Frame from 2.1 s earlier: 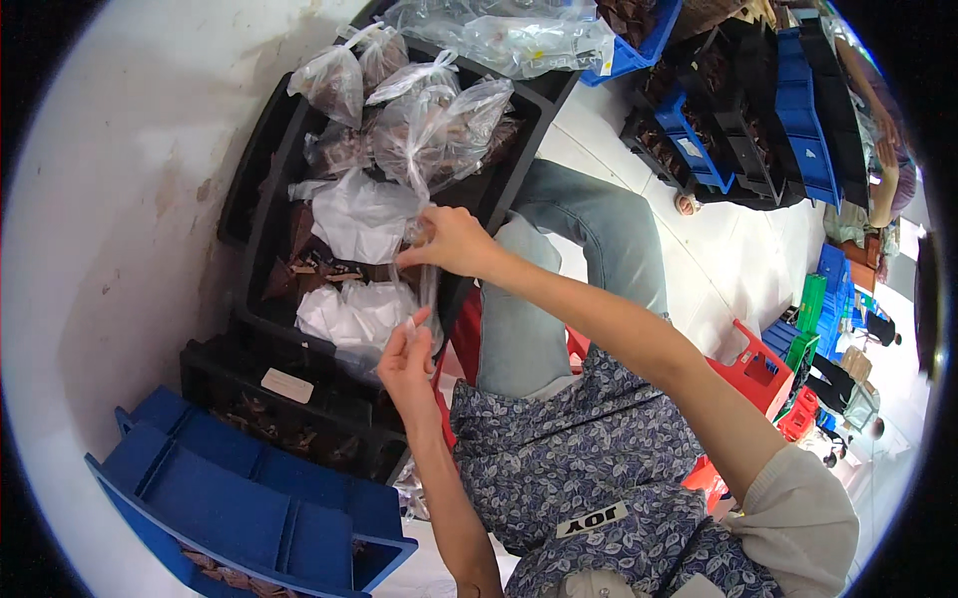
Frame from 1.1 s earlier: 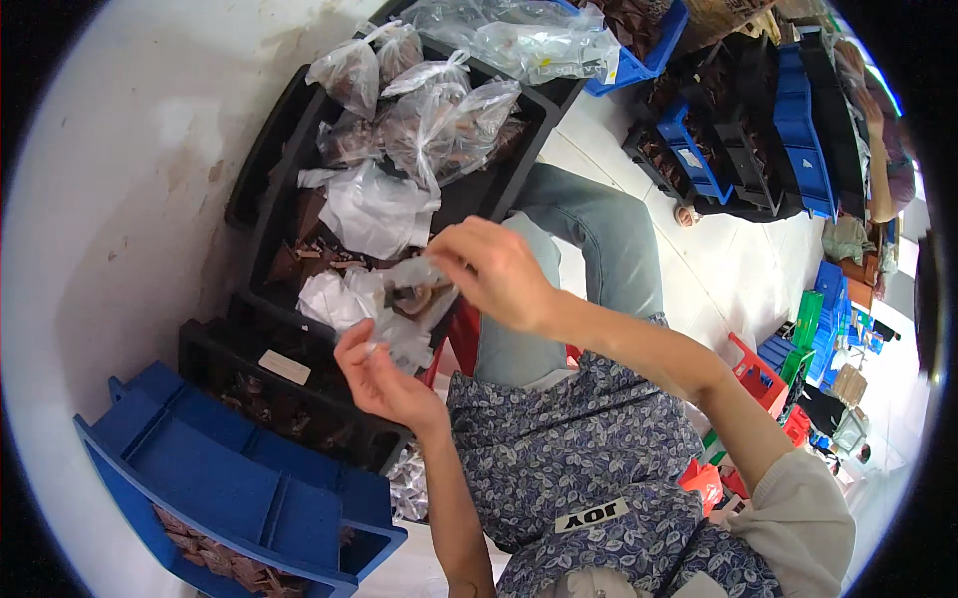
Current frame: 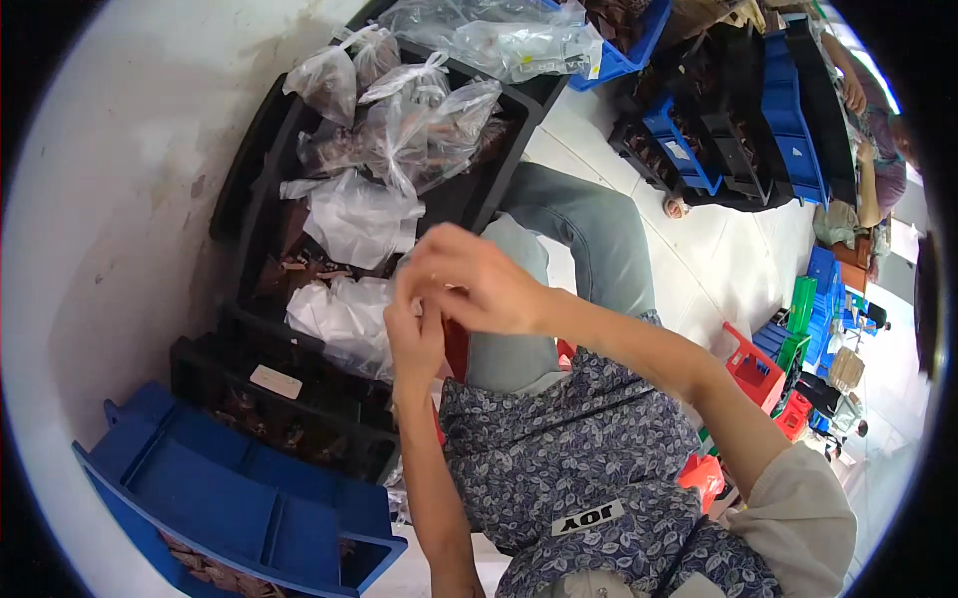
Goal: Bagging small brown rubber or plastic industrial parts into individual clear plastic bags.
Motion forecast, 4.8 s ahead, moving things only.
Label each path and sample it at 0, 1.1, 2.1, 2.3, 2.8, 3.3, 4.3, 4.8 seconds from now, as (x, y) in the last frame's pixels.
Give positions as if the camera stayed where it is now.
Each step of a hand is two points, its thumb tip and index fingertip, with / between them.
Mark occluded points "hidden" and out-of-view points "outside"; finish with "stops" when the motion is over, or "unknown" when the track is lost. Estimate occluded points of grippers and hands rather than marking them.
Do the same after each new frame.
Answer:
clear bag with brown part: (415, 287) (413, 277) (355, 166) stops
stack of empty plastic bags: (361, 218) (361, 218) (339, 214) (340, 194) (525, 319) (601, 347) (587, 365) (583, 383)
stack of empty plastic bags: (340, 317) (340, 317) (351, 313) (372, 277) (391, 252) (537, 314) (584, 365) (581, 383)
left hand: (437, 286)/(418, 261) (402, 293)/(398, 299) (395, 352)/(386, 333) (413, 327)/(406, 302) (428, 281)/(379, 253) (501, 327)/(490, 294) (559, 411)/(561, 390) (556, 397)/(557, 377)
right hand: (430, 297)/(422, 289) (419, 236)/(427, 235) (342, 250)/(351, 227) (367, 203)/(364, 193) (534, 306)/(523, 308) (607, 304)/(580, 304) (555, 308)/(554, 303) (542, 334)/(540, 329)

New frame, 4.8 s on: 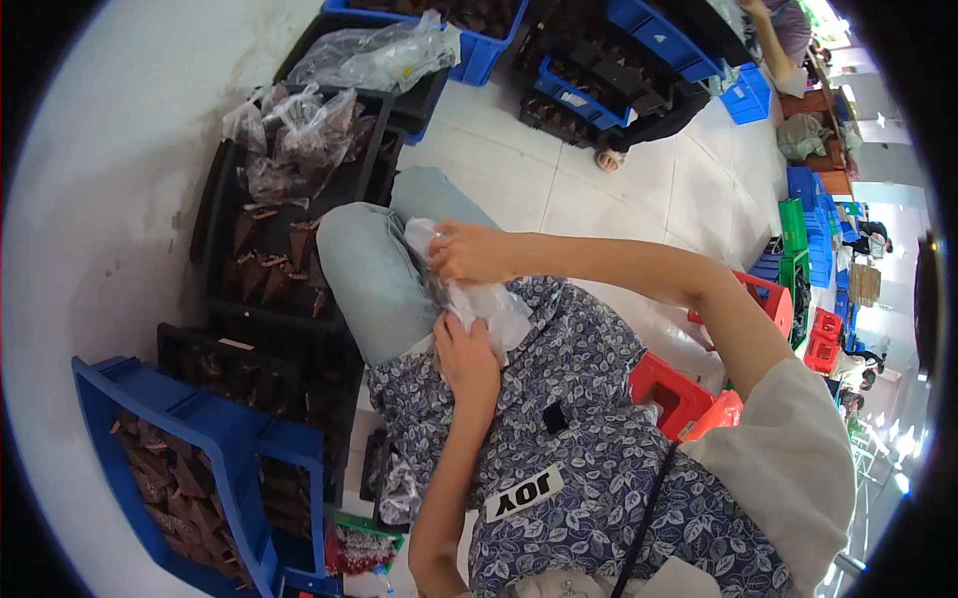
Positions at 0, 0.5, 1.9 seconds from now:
stack of empty plastic bags: (482, 306) (478, 300) (397, 302)
stack of empty plastic bags: (476, 305) (475, 299) (394, 301)
single clear plastic bag: (425, 242) (406, 202) (276, 230)
left hand: (483, 342)/(477, 320) (503, 330)/(471, 316) (262, 255)/(271, 258)
right hand: (446, 277)/(442, 273) (414, 166)/(410, 158) (314, 228)/(284, 217)

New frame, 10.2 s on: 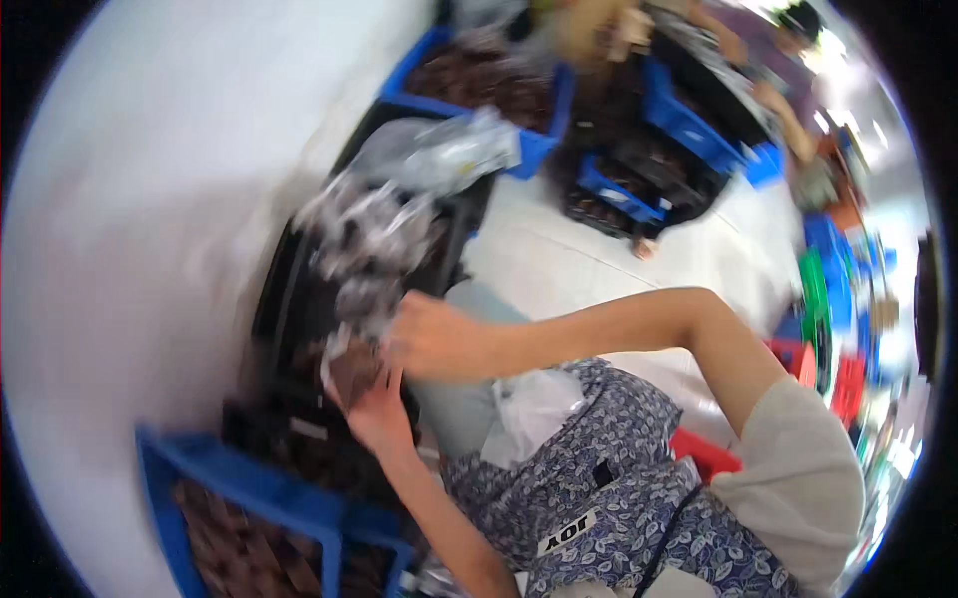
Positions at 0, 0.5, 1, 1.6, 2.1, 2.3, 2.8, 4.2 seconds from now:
single clear plastic bag: (356, 359) (416, 389) (466, 411) (454, 403) (450, 422) (455, 425) (469, 433) hidden
brown pyramid-shaped part: (355, 372) (407, 391) (452, 405) (453, 408) hidden hidden hidden hidden
left hand: (332, 389)/(338, 355) (475, 373)/(463, 357) (435, 386)/(419, 385) (428, 388)/(412, 387) (436, 397)/(417, 394) (453, 397)/(434, 395) (470, 408)/(438, 403) unknown
right hand: (409, 372)/(407, 364) (448, 417)/(452, 408) (462, 396)/(463, 383) (475, 404)/(473, 385) (448, 389)/(449, 380) (451, 398)/(451, 382) (448, 415)/(448, 397) (500, 431)/(496, 427)

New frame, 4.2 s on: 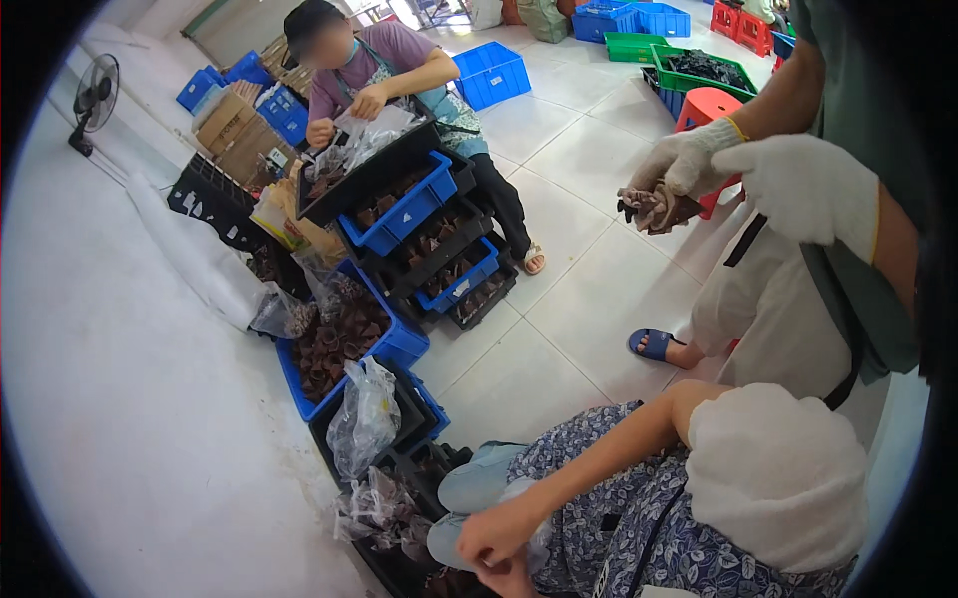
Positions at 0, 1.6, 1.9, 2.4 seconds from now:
single clear plastic bag: hidden hidden (523, 529) (501, 521)
right hand: (490, 561)/(484, 562) (467, 537)/(468, 536) (479, 531)/(477, 526) (499, 511)/(474, 504)

